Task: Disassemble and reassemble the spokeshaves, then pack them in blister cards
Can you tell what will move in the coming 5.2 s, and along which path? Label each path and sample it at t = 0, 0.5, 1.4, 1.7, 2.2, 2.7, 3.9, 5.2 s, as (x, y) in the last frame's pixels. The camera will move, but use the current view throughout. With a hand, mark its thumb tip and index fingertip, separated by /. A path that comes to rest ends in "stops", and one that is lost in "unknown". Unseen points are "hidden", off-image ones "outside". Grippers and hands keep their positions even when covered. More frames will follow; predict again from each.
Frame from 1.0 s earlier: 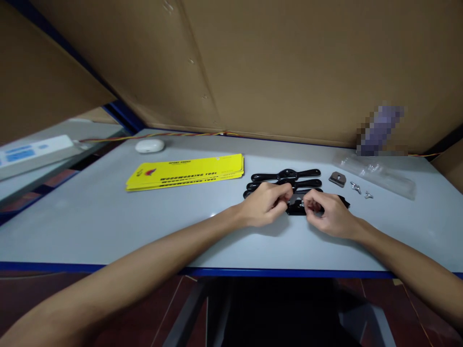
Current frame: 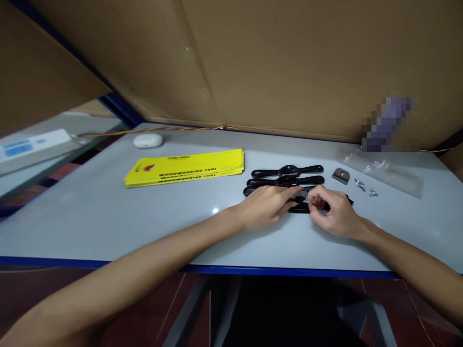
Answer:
silver thumb screw: (306, 200) (305, 199) (304, 199) (302, 199) (300, 203) (299, 203) (295, 204) hidden
right hand: (314, 206)/(314, 208) (313, 205)/(312, 208) (313, 205)/(312, 209) (311, 206)/(309, 211) (307, 207)/(300, 209) (303, 207)/(291, 206) (306, 208)/(293, 210) (308, 207)/(293, 212)

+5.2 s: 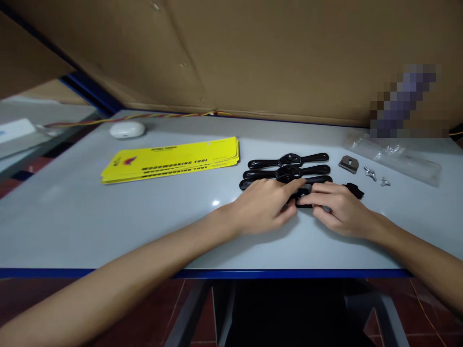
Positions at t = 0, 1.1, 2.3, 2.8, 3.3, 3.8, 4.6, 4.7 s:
right hand: (313, 201)/(297, 207) (313, 191)/(312, 207) (313, 196)/(315, 204) (309, 203)/(310, 213) (310, 197)/(302, 200) (312, 201)/(315, 202) (308, 200)/(310, 202) (307, 201)/(309, 205)

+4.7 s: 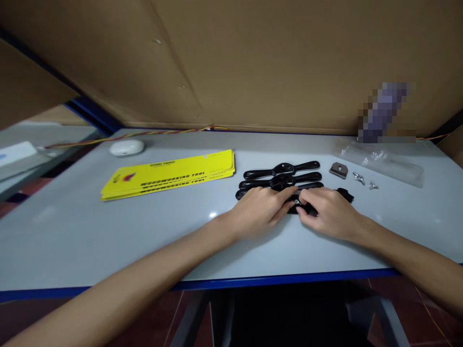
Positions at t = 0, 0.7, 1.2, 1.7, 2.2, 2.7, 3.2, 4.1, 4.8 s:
black spokeshave: (295, 206) (294, 205) (296, 206) (294, 206) (293, 208) (293, 200) (293, 204) (298, 154) (286, 130)
silver thumb screw: (297, 201) (296, 202) (295, 202) (291, 201) (292, 203) (294, 196) (293, 200) (300, 151) (292, 142)
left hand: (288, 201)/(294, 189) (295, 206)/(288, 194) (291, 206)/(288, 196) (287, 206)/(283, 200) (290, 206)/(284, 195) (293, 200)/(268, 207) (292, 202)/(269, 211) (271, 173)/(275, 157) (279, 190)/(283, 183)
right hand: (301, 207)/(303, 211) (300, 213)/(289, 201) (300, 212)/(296, 205) (299, 212)/(290, 198) (298, 213)/(292, 201) (299, 208)/(294, 194) (297, 214)/(294, 205) (301, 162)/(300, 143) (300, 131)/(300, 127)

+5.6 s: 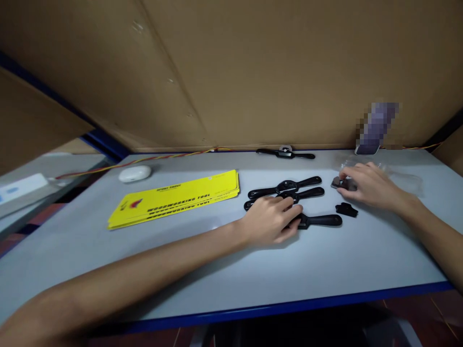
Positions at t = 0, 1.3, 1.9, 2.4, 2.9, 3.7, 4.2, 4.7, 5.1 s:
black spokeshave: (300, 222) (304, 222) (306, 223) (306, 230) stops
silver thumb screw: hidden hidden hidden (354, 190) (356, 189) (359, 188) (324, 197) (308, 219) (308, 227)
flat steel spokeshave blade: (340, 182) hidden hidden (311, 221) stops
black cap iron plate: (347, 209) (347, 209) (343, 203) (309, 227) stops
left hand: (297, 218)/(297, 213) (307, 226)/(313, 212) (309, 228)/(315, 215) (308, 235)/(317, 211) (307, 231)/(315, 216) (304, 232)/(300, 217) (305, 232)/(305, 217) (305, 231)/(298, 225) (304, 230)/(298, 225)
right hand: (339, 188)/(343, 184) (339, 193)/(332, 196) (347, 207)/(335, 200) (321, 228)/(319, 232) (346, 191)/(350, 197) (363, 190)/(365, 192) (331, 196)/(329, 199) (319, 218)/(319, 223) (315, 225)/(316, 228)

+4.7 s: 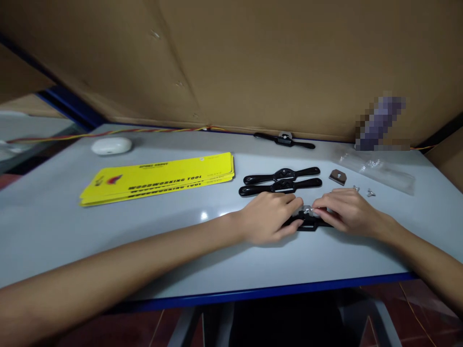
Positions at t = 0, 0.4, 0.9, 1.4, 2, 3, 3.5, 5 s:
black spokeshave: (306, 222) (305, 222) (302, 222) (301, 219) (300, 209) (300, 209) (297, 209) (296, 204)
silver thumb screw: (307, 210) (306, 217) (304, 221) (304, 221) (304, 211) (304, 210) (301, 209) (301, 205)
flat steel spokeshave blade: (307, 208) (306, 209) (306, 209) hidden hidden (304, 199) (304, 200) (302, 195)
black cap iron plate: (305, 217) (303, 218) (301, 216) (300, 215) hidden (300, 205) (297, 205) (298, 201)
left hand: (300, 221)/(294, 215) (300, 221)/(293, 215) (298, 221)/(294, 215) (300, 224)/(294, 215) (300, 213)/(299, 196) (294, 212)/(301, 194) (298, 214)/(301, 193) (299, 212)/(300, 190)
right hand: (317, 210)/(315, 214) (312, 216)/(312, 219) (309, 218)/(315, 227) (306, 224)/(314, 233) (302, 216)/(298, 210) (306, 211)/(306, 212) (305, 217)/(304, 217) (305, 205)/(304, 207)

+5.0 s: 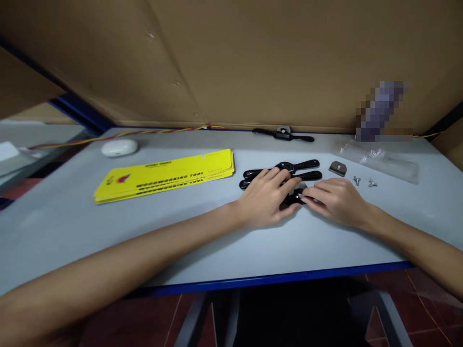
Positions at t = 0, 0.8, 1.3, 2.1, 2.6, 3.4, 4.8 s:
black spokeshave: (296, 197) (296, 196) (296, 196) (295, 190) (290, 184) stops
silver thumb screw: (300, 196) (300, 195) (299, 197) (299, 189) (295, 179) stops
black cap iron plate: (297, 193) (296, 193) (296, 193) (295, 187) (294, 185) (292, 182) (293, 181)
left hand: (299, 204)/(299, 182) (298, 202)/(299, 182) (297, 202)/(299, 182) (298, 197)/(299, 179) (297, 191)/(297, 174) (294, 189)/(294, 176) (292, 185)/(294, 176)
right hand: (304, 196)/(304, 199) (306, 199)/(300, 195) (307, 200)/(300, 200) (304, 189)/(304, 193) (300, 183)/(300, 186) (301, 187)/(296, 184) (300, 187)/(294, 183)

